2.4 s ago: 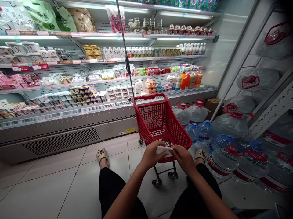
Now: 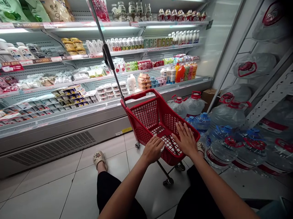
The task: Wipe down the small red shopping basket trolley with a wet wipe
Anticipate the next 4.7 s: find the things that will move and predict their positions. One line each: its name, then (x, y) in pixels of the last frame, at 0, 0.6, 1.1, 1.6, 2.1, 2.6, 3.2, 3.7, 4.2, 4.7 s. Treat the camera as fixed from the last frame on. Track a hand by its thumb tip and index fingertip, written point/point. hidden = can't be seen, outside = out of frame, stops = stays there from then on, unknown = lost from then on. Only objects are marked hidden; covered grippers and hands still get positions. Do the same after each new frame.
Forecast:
small red shopping trolley: (159, 128) (146, 132) (139, 136) (137, 134) (139, 131) (144, 130) (147, 130) (148, 129) (154, 132) (157, 135)
white wet wipe: (162, 147) (160, 145) (168, 147) (158, 146) (151, 143) (149, 138) (148, 137) (140, 134) (141, 136) (124, 129)
left hand: (164, 147)/(165, 144) (159, 152)/(168, 143) (169, 158)/(177, 147) (159, 155)/(165, 143) (153, 152)/(157, 140) (150, 148)/(155, 136) (151, 147)/(155, 134) (143, 142)/(146, 131) (141, 143)/(145, 133) (128, 137)/(130, 126)
right hand: (174, 135)/(177, 123) (174, 134)/(175, 123) (174, 137)/(170, 128) (169, 155)/(168, 141) (159, 158)/(161, 143) (165, 155)/(165, 142) (168, 154)/(168, 141) (172, 152)/(171, 140) (179, 153)/(179, 143) (180, 155)/(180, 145)

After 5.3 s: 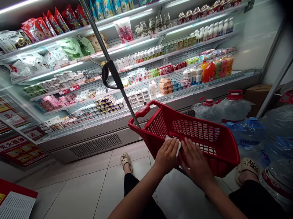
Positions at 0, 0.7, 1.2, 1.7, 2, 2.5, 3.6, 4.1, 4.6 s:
small red shopping trolley: (183, 139) (186, 141) (189, 142) (185, 140) (184, 139) (183, 139) (180, 137) (175, 136) (176, 136)
white wet wipe: (174, 144) (147, 134) (161, 140) (154, 135) (157, 135) (168, 142) (176, 143) (168, 139) (171, 142)
left hand: (179, 155)/(180, 142) (152, 143)/(154, 133) (160, 148)/(162, 137) (160, 145)/(161, 134) (162, 145)/(164, 134) (166, 149)/(170, 138) (173, 152)/(179, 142) (170, 148)/(174, 138) (168, 149)/(172, 138)
right hand: (183, 159)/(183, 144) (180, 158)/(176, 144) (181, 159)/(178, 145) (181, 159)/(177, 145) (181, 158)/(177, 144) (181, 157)/(177, 143) (194, 161)/(187, 146) stops

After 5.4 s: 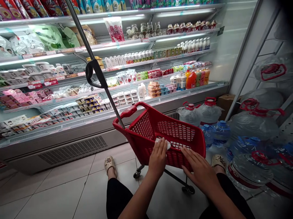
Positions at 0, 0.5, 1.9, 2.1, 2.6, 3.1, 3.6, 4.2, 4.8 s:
small red shopping trolley: (160, 137) (161, 136) (164, 133) (165, 133) (166, 132) stops
white wet wipe: (163, 144) (172, 148) (164, 145) (168, 148) (163, 147) (165, 155) (165, 158) (157, 155) (166, 157)
left hand: (163, 154)/(168, 141) (167, 157)/(174, 146) (161, 154)/(167, 142) (164, 156)/(171, 145) (161, 155)/(166, 145) (162, 164)/(169, 153) (160, 169)/(168, 155) (156, 165)/(162, 151) (163, 166)/(169, 153)
right hand: (184, 164)/(182, 148) (184, 164)/(181, 148) (176, 171)/(178, 153) (177, 172)/(177, 154) (183, 170)/(181, 153) (177, 174)/(175, 156) (183, 171)/(182, 153) (180, 175)/(175, 158) (178, 175)/(173, 158)

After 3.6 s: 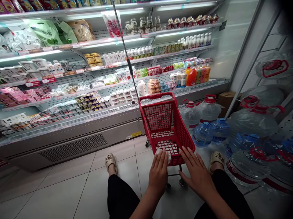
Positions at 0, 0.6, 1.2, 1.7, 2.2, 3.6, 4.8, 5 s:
white wet wipe: (164, 155) (156, 153) (165, 154) (163, 154) (158, 151) (149, 154) (145, 155) (141, 157)
left hand: (159, 166)/(167, 153) (155, 162)/(161, 148) (162, 163)/(168, 150) (161, 163)/(167, 151) (155, 164)/(161, 149) (145, 165)/(151, 151) (144, 167)/(147, 151) (139, 168)/(143, 151)
right hand: (182, 167)/(181, 150) (179, 171)/(174, 155) (177, 172)/(172, 155) (176, 173)/(171, 156) (178, 169)/(176, 152) (172, 162)/(162, 148) (157, 166)/(149, 151) (161, 162)/(155, 147)

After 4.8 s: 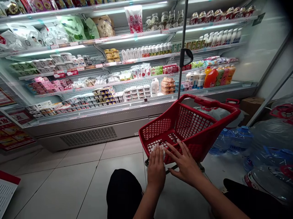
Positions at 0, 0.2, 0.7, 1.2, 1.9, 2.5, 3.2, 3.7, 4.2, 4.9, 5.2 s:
small red shopping trolley: (182, 131) (184, 131) (190, 132) (193, 131) (194, 131) (196, 131) (195, 131) (195, 131) (197, 132) (199, 133) (199, 134)
white wet wipe: (159, 151) (155, 153) (162, 150) (161, 147) (163, 143) (168, 142) (188, 143) (185, 142) (194, 142) (199, 140) (222, 142)
left hand: (158, 163)/(162, 148) (152, 163)/(158, 148) (158, 160)/(164, 146) (157, 156)/(162, 143) (163, 152)/(165, 139) (169, 149)/(170, 139) (189, 151)/(190, 138) (181, 149)/(182, 137) (193, 151)/(194, 137) (196, 153)/(189, 128) (180, 151)/(183, 139)
right hand: (171, 165)/(165, 148) (176, 161)/(171, 145) (177, 163)/(172, 147) (184, 160)/(180, 143) (184, 158)/(181, 141) (196, 152)/(196, 136) (197, 153)/(194, 137) (196, 154)/(193, 136) (206, 154)/(204, 136) (199, 153)/(190, 141) (232, 154)/(217, 141)

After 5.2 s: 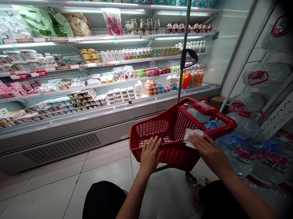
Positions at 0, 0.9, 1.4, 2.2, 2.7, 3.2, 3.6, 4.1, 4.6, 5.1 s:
small red shopping trolley: (176, 133) (175, 133) (171, 131) (166, 132) (163, 134) (162, 132) (160, 133) stops
white wet wipe: (193, 137) (194, 136) (205, 127) (201, 126) (195, 127) (185, 132) (182, 133) (176, 136) (174, 136) (176, 133)
left hand: (161, 150)/(163, 139) (166, 153)/(175, 141) (169, 151)/(174, 139) (170, 153)/(174, 140) (172, 154)/(174, 140) (172, 152)/(174, 138) (172, 152)/(174, 137) (167, 155)/(170, 140) (164, 156)/(168, 142) (162, 158)/(167, 143)
right hand: (201, 147)/(189, 137) (203, 144)/(189, 135) (210, 136)/(197, 126) (207, 135)/(194, 125) (201, 136)/(189, 126) (194, 138)/(182, 129) (191, 138)/(179, 130) (184, 142)/(172, 133) (182, 142)/(170, 134) (183, 140)/(171, 132)

